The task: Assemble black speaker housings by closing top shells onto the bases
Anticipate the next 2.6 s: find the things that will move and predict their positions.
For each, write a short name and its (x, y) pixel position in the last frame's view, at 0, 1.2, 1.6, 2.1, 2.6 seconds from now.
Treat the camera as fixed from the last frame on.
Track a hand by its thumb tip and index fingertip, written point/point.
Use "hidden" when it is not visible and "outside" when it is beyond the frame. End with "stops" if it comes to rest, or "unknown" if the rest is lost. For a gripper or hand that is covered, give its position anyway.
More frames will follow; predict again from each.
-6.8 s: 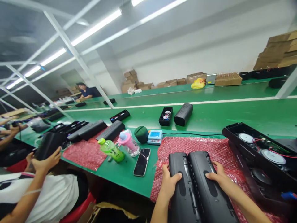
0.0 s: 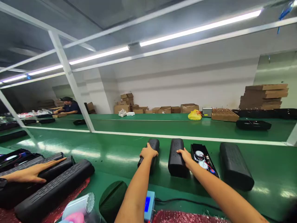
closed black speaker housing: (149, 154) (173, 180) stops
closed black speaker housing: (177, 157) (215, 179) stops
open black speaker base with drivers: (203, 162) (269, 222) outside outside outside
right hand: (178, 148)/(179, 149) outside unknown

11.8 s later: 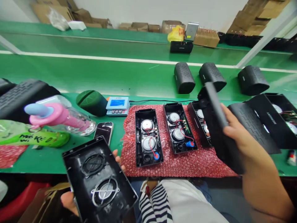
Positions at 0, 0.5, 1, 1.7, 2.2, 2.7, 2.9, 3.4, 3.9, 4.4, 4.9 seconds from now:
black speaker top shell: (99, 181) (95, 189) (95, 188) (99, 186) (109, 188) (132, 150) (150, 135) (154, 133) (155, 133) (165, 126) (150, 134)
black speaker top shell: (221, 127) (177, 125) (176, 126) (178, 126) (180, 128) (181, 126) (183, 126) (183, 125) (183, 125) (182, 125) (179, 129)
left hand: (61, 194)/(105, 155) (54, 205)/(102, 160) (58, 200)/(103, 161) (61, 196)/(110, 156) (72, 190)/(117, 155) (139, 148)/(114, 128) (156, 135)/(137, 113) (158, 131)/(142, 114) (159, 130)/(143, 114) (153, 118)/(140, 94) (156, 135)/(143, 113)
right hand: (220, 125)/(217, 110) (168, 125)/(181, 111) (169, 126)/(181, 111) (173, 121)/(177, 105) (170, 126)/(174, 111) (193, 146)/(192, 140) (194, 146)/(192, 139) (196, 148)/(193, 139) (195, 148)/(192, 139) (195, 147)/(193, 138) (193, 139)/(189, 132)

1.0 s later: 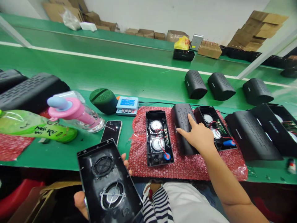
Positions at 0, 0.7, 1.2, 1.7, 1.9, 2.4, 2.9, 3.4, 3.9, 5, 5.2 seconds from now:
open black speaker base with drivers: (159, 138) (159, 138) (159, 138) (159, 138) (159, 138) (159, 138) (159, 138) (159, 138) (159, 138) (158, 153) (159, 156)
open black speaker base with drivers: (181, 137) (181, 137) (181, 137) (181, 137) (181, 137) (181, 137) (181, 137) (181, 137) (181, 137) (186, 147) (187, 152)
black speaker top shell: (109, 184) (113, 181) (124, 184) (150, 147) (164, 135) (166, 133) (167, 133) (179, 127) (163, 134) (153, 156) (154, 159)
black speaker top shell: (185, 128) (188, 128) (189, 130) (191, 128) (193, 128) (193, 127) (192, 128) (192, 127) (187, 131) (176, 144) (177, 149)
left hand: (74, 194)/(115, 158) (79, 189)/(123, 153) (89, 183)/(129, 153) (157, 145)/(132, 125) (168, 135)/(152, 112) (169, 132)/(153, 114) (169, 131)/(155, 114) (169, 118)/(161, 94) (166, 136)/(155, 113) (162, 158)/(142, 139) (162, 159)/(144, 141)
right hand: (178, 127)/(190, 114) (184, 122)/(188, 108) (180, 127)/(183, 114) (203, 148)/(202, 142) (204, 148)/(202, 141) (205, 149)/(203, 141) (205, 150)/(202, 141) (205, 149)/(203, 140) (201, 141)/(196, 135) (182, 151)/(190, 132) (188, 147)/(189, 135)

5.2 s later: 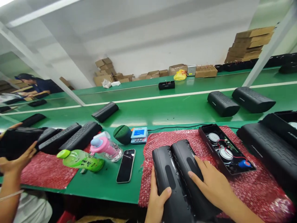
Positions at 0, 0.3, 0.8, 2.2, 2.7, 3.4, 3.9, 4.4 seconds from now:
open black speaker base with drivers: (170, 183) (169, 188) (168, 193) (166, 161) (166, 172) (165, 191) (170, 199) (172, 199)
open black speaker base with drivers: (193, 177) (197, 178) (194, 174) hidden (184, 158) (191, 171) stops
black speaker top shell: (161, 185) (161, 186) (161, 181) (156, 162) (157, 167) (160, 174) (162, 182) (162, 182)
black speaker top shell: (184, 173) (187, 178) (186, 174) hidden (177, 161) (183, 171) (184, 173) (185, 174)
left hand: (167, 184)/(154, 167) (165, 183)/(152, 166) (170, 180)/(153, 164) (146, 177)/(133, 170) unknown
right hand: (193, 171)/(195, 158) (197, 170)/(194, 151) (194, 172)/(193, 152) unknown

